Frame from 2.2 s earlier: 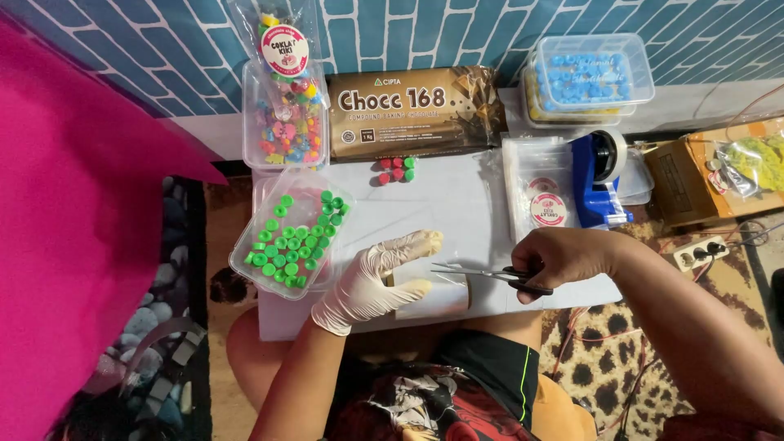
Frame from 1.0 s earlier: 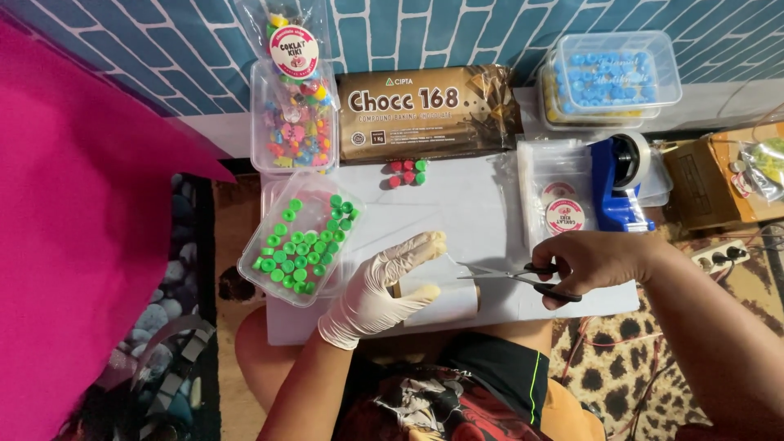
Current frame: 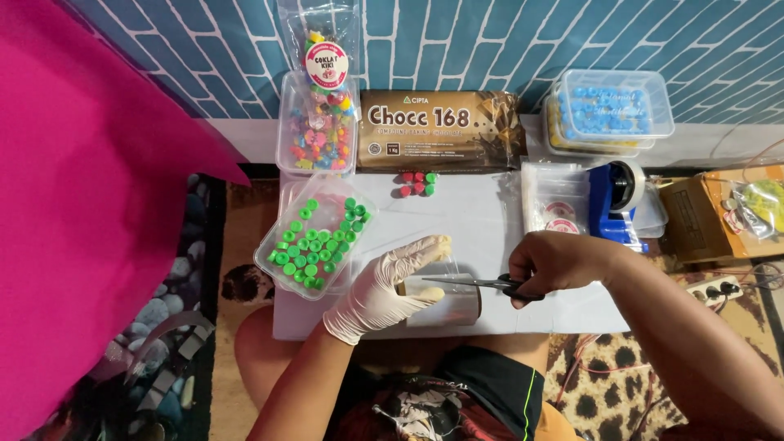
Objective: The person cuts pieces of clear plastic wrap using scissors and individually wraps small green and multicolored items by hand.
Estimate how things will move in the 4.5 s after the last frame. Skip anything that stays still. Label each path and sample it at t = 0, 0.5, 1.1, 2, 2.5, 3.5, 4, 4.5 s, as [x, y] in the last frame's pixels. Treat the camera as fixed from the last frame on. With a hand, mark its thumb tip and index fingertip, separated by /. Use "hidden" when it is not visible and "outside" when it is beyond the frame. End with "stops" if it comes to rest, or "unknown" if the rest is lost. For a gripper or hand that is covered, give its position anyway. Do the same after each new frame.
black-handled scissors: [480, 283] [465, 276] [532, 290] [525, 296] stops
roll of clear plastic wrap: [442, 303] [441, 300] [441, 301] [484, 242] [520, 197] stops
piece of clear plastic wrap: hidden hidden [438, 235] [417, 249] [431, 248] [439, 268] [459, 267] [460, 267]
left hand: [447, 296]/[445, 243] [446, 286]/[449, 241] [438, 295]/[433, 225] [438, 303]/[411, 218] [426, 303]/[424, 224] [422, 329]/[423, 243] [430, 317]/[438, 245] [429, 268]/[414, 229]
right hand: [510, 310]/[527, 299] [486, 301]/[505, 286] [541, 318]/[571, 320] [497, 266]/[509, 253] [505, 233]/[519, 208] [448, 269]/[458, 247] [471, 261]/[473, 259] [479, 271]/[480, 264]

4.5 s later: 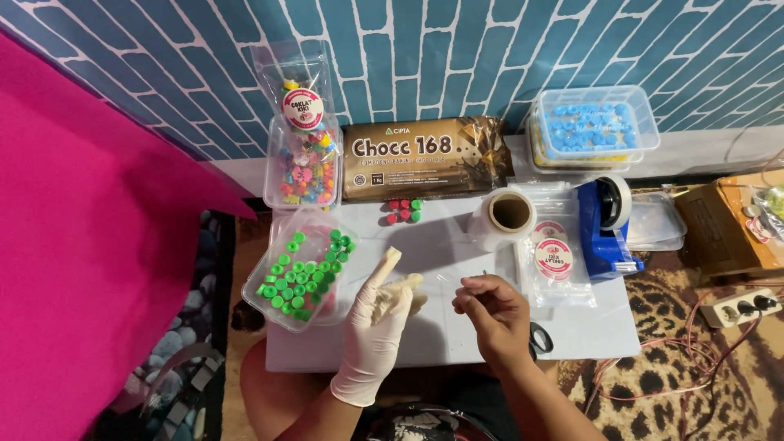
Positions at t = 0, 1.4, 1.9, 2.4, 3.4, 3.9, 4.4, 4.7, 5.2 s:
piece of clear plastic wrap: [439, 292] [422, 294] [421, 300] [417, 303] [408, 303] stops
small green cap-shaped item: hidden hidden hidden hidden hidden hidden [439, 314] [434, 308] [453, 293]
left hand: [408, 294]/[393, 256] [403, 296]/[398, 314] [427, 329]/[405, 288] [425, 331]/[402, 287] [346, 239]/[328, 250] [377, 266]/[367, 269] [434, 322]/[431, 314] [407, 331]/[419, 317] [397, 340]/[392, 312]
right hand: [463, 295]/[464, 287] [440, 280]/[443, 272] [440, 288]/[436, 281] [436, 323]/[424, 307] [469, 317]/[453, 306] [463, 316]/[452, 309] [449, 320]/[440, 307] [446, 311]/[437, 303] [453, 300]/[461, 288]

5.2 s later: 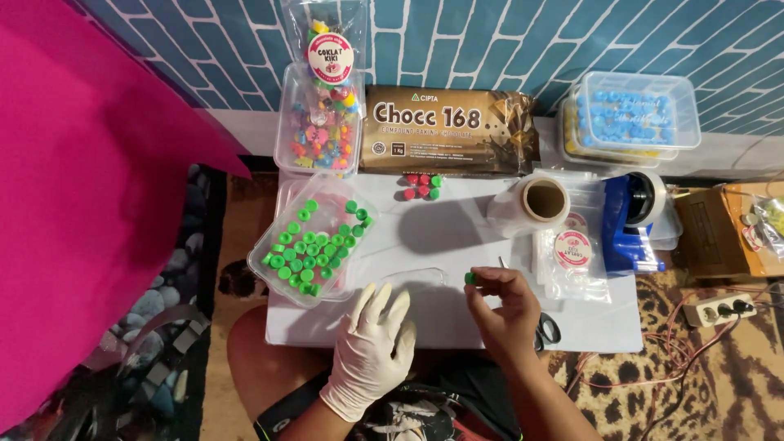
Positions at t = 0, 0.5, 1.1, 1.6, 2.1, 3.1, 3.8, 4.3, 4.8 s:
piece of clear plastic wrap: [416, 287] [416, 287] [419, 283] [422, 281] [430, 277] [430, 280] [433, 273] [431, 269] [435, 263]
small green cap-shaped item: [470, 278] [430, 278] [424, 278] [424, 278] [428, 277] [429, 278] [434, 273] [432, 269] [433, 265]
left hand: [410, 323]/[407, 294] [412, 320]/[413, 289] [398, 296]/[404, 265] [397, 277]/[396, 251] [413, 273]/[414, 269] [407, 294]/[416, 267] [410, 286]/[425, 261] [414, 287]/[433, 258] [411, 294]/[428, 246]
right hand: [469, 286]/[480, 274] [435, 287]/[433, 271] [432, 291]/[428, 282] [432, 293]/[429, 281] [438, 293]/[432, 284] [447, 280]/[445, 275] [453, 275]/[449, 262] [442, 276]/[437, 262] [431, 288]/[446, 247]

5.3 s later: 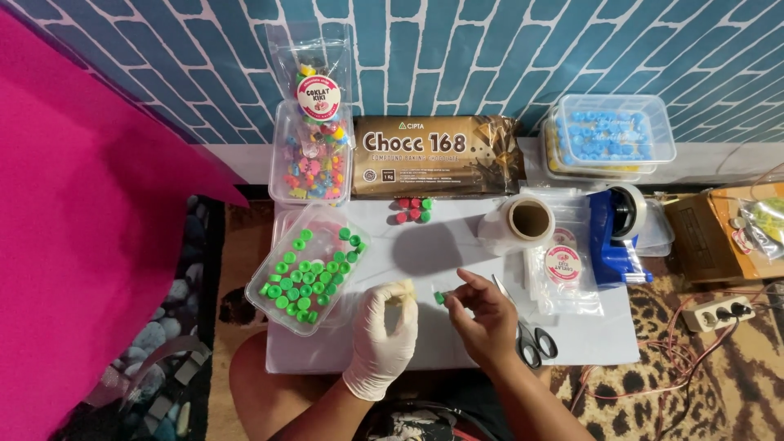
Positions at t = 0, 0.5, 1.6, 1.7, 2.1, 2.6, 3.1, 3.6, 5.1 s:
piece of clear plastic wrap: [439, 295] [443, 308] [446, 310] [444, 315] [435, 320] [427, 309] [435, 323] [444, 317] [456, 323]
small green cap-shaped item: [439, 298] [441, 309] [443, 314] [441, 319] [431, 323] hidden hidden hidden [455, 323]
left hand: [405, 298]/[408, 293] [434, 313]/[436, 307] [421, 315]/[410, 308] [429, 320]/[420, 323] [428, 322]/[425, 312] [432, 312]/[407, 268] [432, 328]/[409, 262] [428, 321]/[443, 310] [460, 338]/[454, 294]
right hand: [450, 300]/[458, 274] [446, 319]/[452, 293] [454, 311]/[450, 316] [450, 313]/[445, 317] [437, 320]/[437, 325] [437, 329]/[433, 311] [438, 329]/[435, 318] [439, 323]/[445, 331] [457, 322]/[463, 330]

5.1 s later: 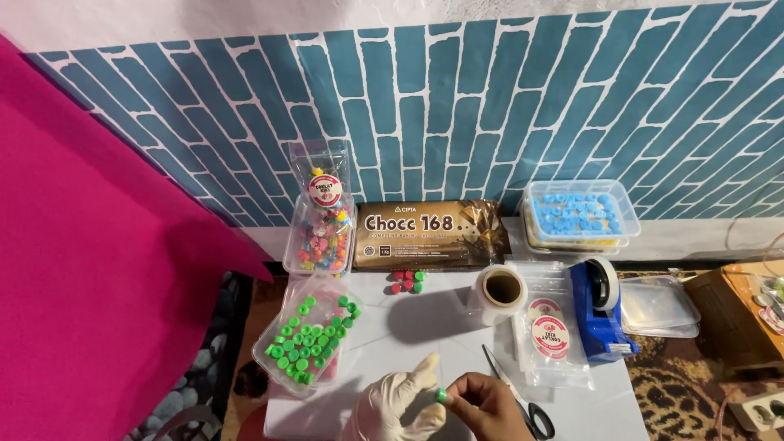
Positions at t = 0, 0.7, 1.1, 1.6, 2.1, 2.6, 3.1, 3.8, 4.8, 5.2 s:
piece of clear plastic wrap: [441, 394] [429, 375] [423, 382] [412, 392] [412, 389] [421, 365] [439, 374] [434, 383] [412, 377] [414, 385]
small green cap-shaped item: [441, 396] [429, 375] [421, 383] [411, 392] [415, 379] [420, 365] [438, 371] hidden [409, 377] [412, 385]
left hand: [438, 406]/[433, 361] [420, 378]/[431, 358] [417, 376]/[423, 374] [409, 378]/[395, 407] [406, 388]/[400, 395] [399, 371]/[398, 341] [435, 378]/[440, 365] [428, 389]/[428, 372] [412, 368]/[413, 367] [406, 383]/[418, 375]
right hand: [442, 394]/[449, 403] [434, 380]/[439, 386] [426, 380]/[431, 386] [421, 396]/[421, 401] [418, 393]/[420, 398] [428, 368]/[431, 374] [438, 382]/[444, 382] [433, 393]/[433, 395] [418, 375]/[418, 382] [413, 383]/[415, 389]

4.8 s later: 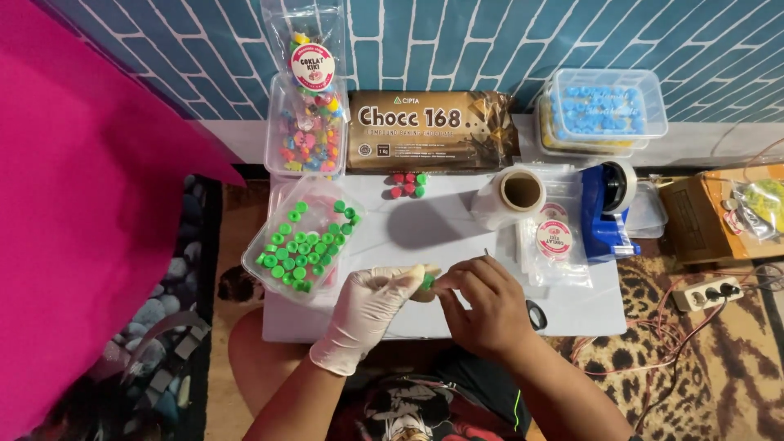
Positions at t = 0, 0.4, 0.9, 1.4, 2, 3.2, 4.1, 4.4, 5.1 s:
piece of clear plastic wrap: [431, 282] [436, 290] [427, 281] [419, 279] [426, 282] [439, 294] [426, 297] [413, 277] [417, 280]
small green cap-shaped item: [428, 282] [433, 290] [423, 284] [414, 279] [424, 282] hidden [424, 297] [412, 277] [415, 279]
left hand: [431, 273]/[430, 272] [428, 288]/[437, 280] [419, 286]/[426, 267] [418, 282]/[420, 266] [410, 302]/[426, 266] [435, 291]/[440, 287] [427, 294]/[431, 290] [413, 280]/[400, 267] [415, 281]/[405, 269]
right hand: [439, 280]/[439, 287] [435, 288]/[436, 294] [430, 283]/[431, 287] [427, 281]/[423, 282] [432, 285]/[429, 286] [440, 305]/[443, 297] [418, 307]/[439, 294] [525, 275]/[530, 274] [630, 232]/[623, 235]

